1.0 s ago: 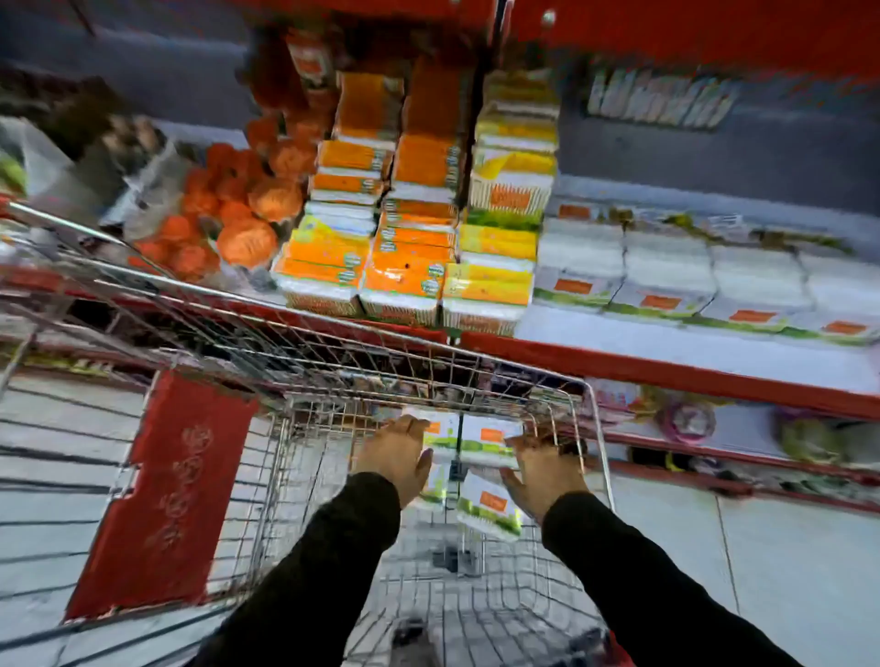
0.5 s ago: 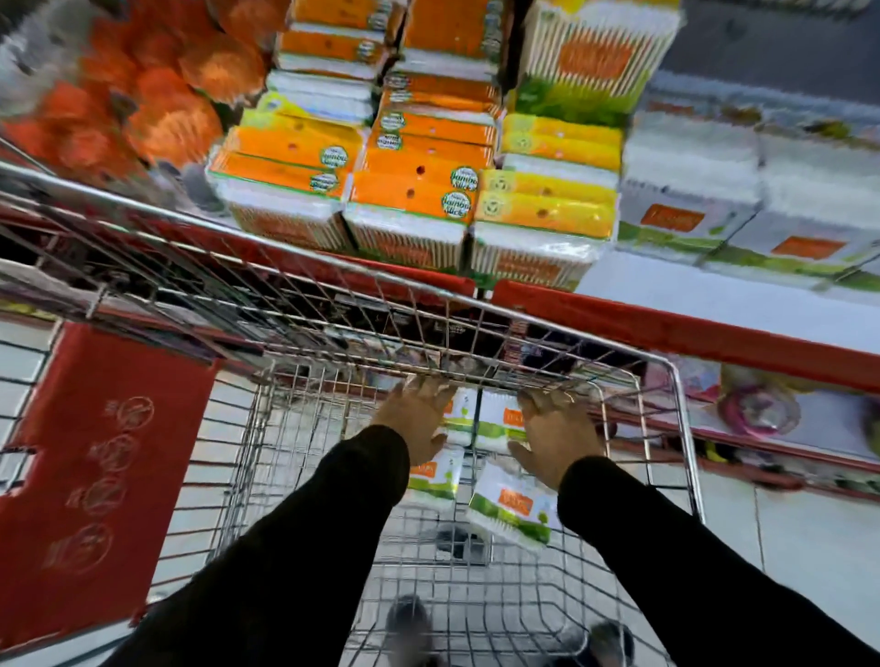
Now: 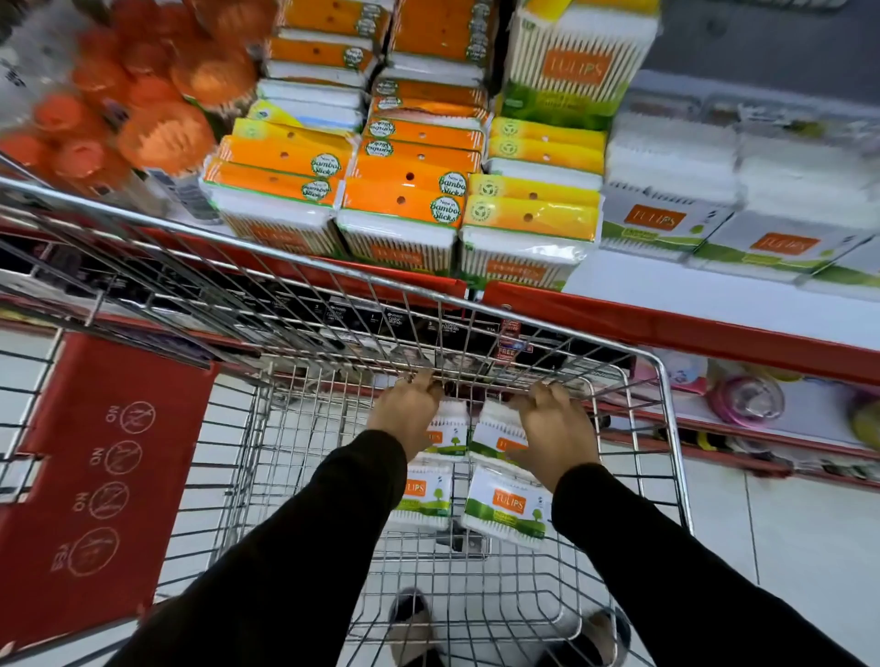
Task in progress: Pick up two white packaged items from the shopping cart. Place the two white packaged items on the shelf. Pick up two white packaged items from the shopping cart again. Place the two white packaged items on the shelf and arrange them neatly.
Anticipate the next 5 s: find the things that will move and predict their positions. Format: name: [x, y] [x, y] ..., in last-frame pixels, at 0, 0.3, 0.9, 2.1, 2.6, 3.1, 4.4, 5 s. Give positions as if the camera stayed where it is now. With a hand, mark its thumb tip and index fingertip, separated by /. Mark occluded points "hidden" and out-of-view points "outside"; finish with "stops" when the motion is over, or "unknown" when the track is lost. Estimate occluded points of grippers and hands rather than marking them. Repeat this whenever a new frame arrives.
white Tulips cotton swab pack: [443, 429] [438, 445] [588, 491] [721, 255] [666, 255] stops
white Tulips cotton swab pack: [502, 437] [496, 448] [726, 439] [783, 270] [800, 275] stops
white Tulips cotton swab pack: [422, 492] [422, 492] [422, 492] [422, 492] [422, 492] [429, 493] [866, 486] outside
white Tulips cotton swab pack: [506, 505] [506, 505] [506, 505] [506, 505] [506, 505] [498, 512] outside outside
left hand: [427, 437]/[430, 394] [414, 449]/[425, 411] [539, 472]/[548, 384] [729, 281]/[734, 218] [464, 492]/[463, 432] [421, 506]/[416, 450] [850, 513]/[863, 398] outside
right hand: [508, 448]/[516, 409] [516, 454]/[517, 440] [797, 490]/[789, 395] outside/[833, 237] [556, 525]/[540, 466] [509, 535]/[513, 482] outside outside

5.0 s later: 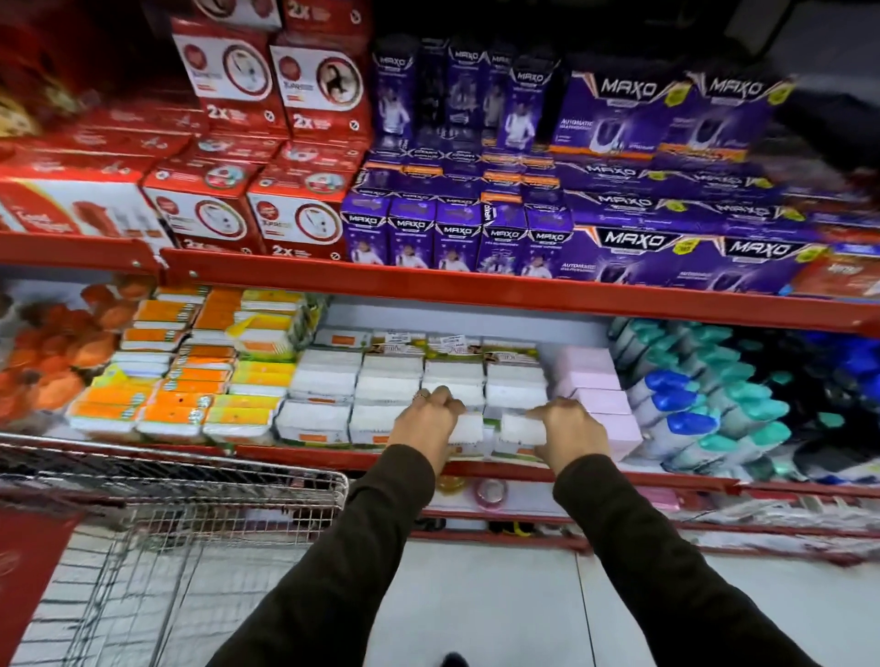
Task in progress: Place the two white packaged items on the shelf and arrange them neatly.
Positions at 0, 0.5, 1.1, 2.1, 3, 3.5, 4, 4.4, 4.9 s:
white Tulips cotton swab pack: [377, 424] [377, 424] [377, 424] [377, 424] [383, 420] [380, 418] [363, 407] [368, 399] [368, 399]
white Tulips cotton swab pack: [462, 430] [474, 433] [470, 436] [455, 425] [448, 422] [447, 414] stops
left hand: [447, 444]/[458, 406] [449, 433]/[464, 404] [461, 436]/[456, 397] [389, 437]/[405, 454] [330, 421]/[364, 440] [282, 400]/[311, 415] [336, 391]/[323, 387] [372, 397]/[356, 362] [438, 399]/[421, 363]
right hand: [540, 449]/[527, 418] [541, 448]/[525, 422] [524, 443]/[535, 422] [529, 430]/[507, 444] [478, 418]/[455, 437] [429, 409]/[397, 435] [401, 402]/[398, 408] [400, 399]/[413, 365] [465, 393]/[489, 366]

